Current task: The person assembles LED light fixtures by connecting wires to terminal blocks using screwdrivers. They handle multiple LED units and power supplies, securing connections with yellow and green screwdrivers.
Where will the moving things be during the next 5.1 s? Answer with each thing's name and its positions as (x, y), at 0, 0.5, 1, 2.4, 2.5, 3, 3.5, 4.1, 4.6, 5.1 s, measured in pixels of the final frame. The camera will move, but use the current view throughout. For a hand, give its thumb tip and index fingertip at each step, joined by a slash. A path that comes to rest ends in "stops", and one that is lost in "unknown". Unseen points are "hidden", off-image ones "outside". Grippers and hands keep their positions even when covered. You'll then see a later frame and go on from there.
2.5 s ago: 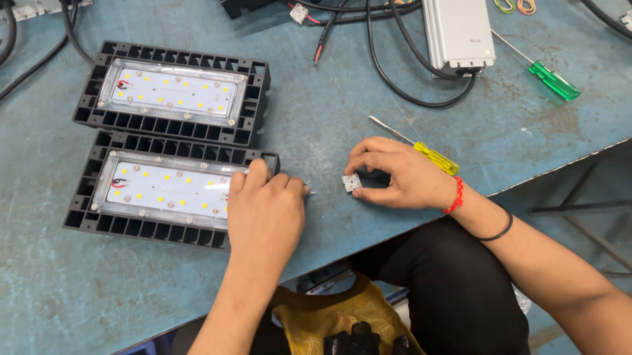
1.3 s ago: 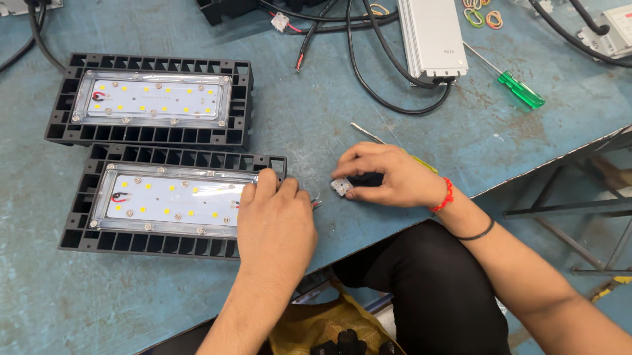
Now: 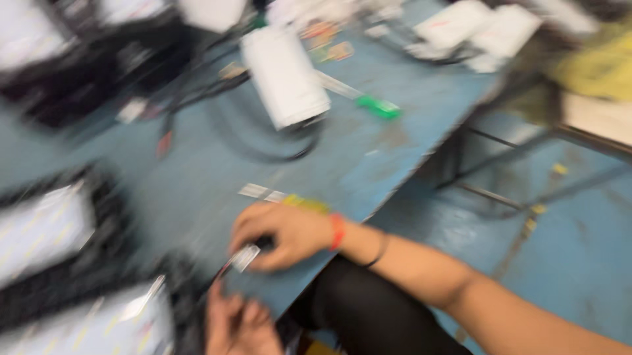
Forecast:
white terminal block: (245, 257) hidden hidden (224, 249) (225, 250) (227, 253) (225, 251) (228, 254) stops
black LED light fixture: (89, 330) hidden hidden outside outside (20, 353) (27, 354) (31, 352) (34, 352) (37, 353)

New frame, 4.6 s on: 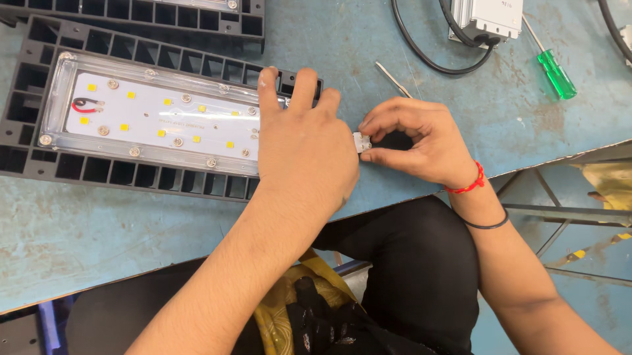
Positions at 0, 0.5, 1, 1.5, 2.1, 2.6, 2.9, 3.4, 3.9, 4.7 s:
black LED light fixture: (165, 118) (165, 121) (163, 122) (163, 123) (161, 124) (164, 122) (158, 123) stops
left hand: (343, 155)/(324, 149) (343, 158)/(326, 148) (344, 159)/(324, 149) (343, 160)/(325, 148) (330, 151)/(319, 151) (327, 151)/(321, 148) (333, 154)/(322, 144) (337, 153)/(325, 140) stops
right hand: (366, 157)/(365, 132) (365, 158)/(365, 133) (367, 157)/(365, 132) (364, 157)/(362, 132) (413, 132)/(428, 105) (400, 156)/(409, 121) (358, 164)/(355, 139) stops

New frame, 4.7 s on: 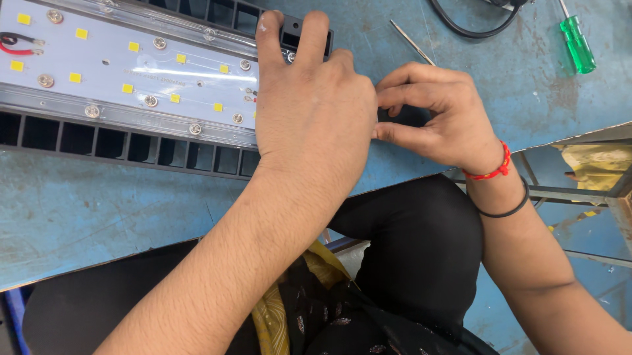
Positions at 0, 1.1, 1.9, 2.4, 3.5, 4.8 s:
yellow-handled screwdriver: (426, 58) (518, 56) (471, 67) (465, 70) (463, 77) (461, 73)
black LED light fixture: (131, 71) (136, 69) (151, 57) (152, 54) (151, 52) (148, 58)
left hand: (350, 122)/(336, 108) (337, 116)/(334, 112) (342, 119)/(339, 114) (343, 115)/(339, 112) (347, 115)/(341, 111) (347, 111)/(339, 109)
right hand: (373, 134)/(373, 104) (557, 65)/(586, 39) (512, 51)/outside (512, 51)/outside (501, 60)/(514, 11) (483, 52)/(499, 6)

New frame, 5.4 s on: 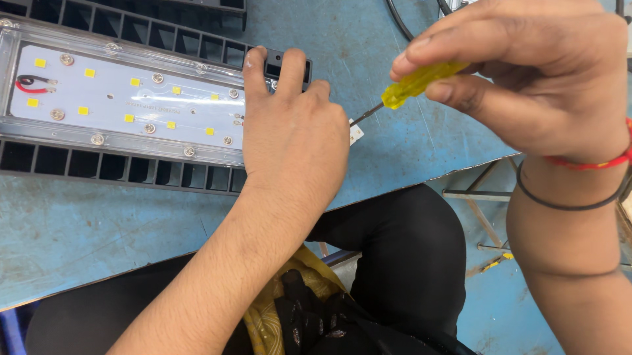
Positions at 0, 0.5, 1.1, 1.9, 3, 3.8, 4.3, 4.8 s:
white terminal block: (354, 133) (353, 134) (353, 134) (350, 138) (361, 147) stops
yellow-handled screwdriver: (400, 92) (421, 75) (402, 127) (422, 93) (448, 122) stops
green-handled screwdriver: hidden hidden (523, 36) (523, 36) outside (580, 58) (578, 58) hidden
black LED light fixture: (132, 102) (127, 102) (122, 102) (122, 106) (145, 117) (140, 111) stops
left hand: (321, 129)/(314, 132) (319, 135)/(311, 134) (329, 135)/(312, 129) (315, 133)/(310, 133) (329, 143)/(323, 138) stops
right hand: (430, 73)/(423, 47) (478, 59)/(470, 42) (357, 152)/(352, 123) (386, 105)/(381, 87) outside outside outside unknown

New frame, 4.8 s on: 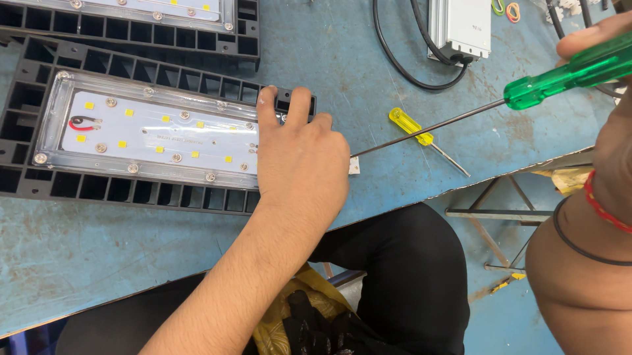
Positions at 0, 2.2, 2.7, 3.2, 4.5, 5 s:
left hand: (324, 163)/(320, 159) (322, 161)/(319, 160) (322, 159)/(318, 159) (333, 170)/(326, 157) (346, 172)/(332, 156) (345, 174)/(333, 155)

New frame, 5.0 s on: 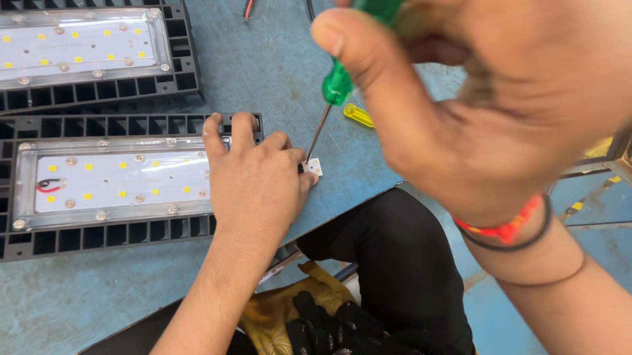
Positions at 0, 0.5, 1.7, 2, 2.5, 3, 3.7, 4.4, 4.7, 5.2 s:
green-handled screwdriver: hidden hidden hidden hidden hidden (426, 92) (427, 87) (398, 99) (394, 105) (384, 116)
black LED light fixture: (122, 180) (123, 175) (124, 169) (124, 168) (116, 167) (110, 171) (122, 167) stops
left hand: (311, 177)/(296, 161) (308, 188)/(297, 161) (294, 166)/(295, 171) (292, 167)/(292, 171) (295, 170)/(291, 172) (291, 175)/(285, 166) (309, 162)/(302, 161) (301, 161)/(297, 159) (301, 162)/(298, 160) (300, 168)/(295, 164)

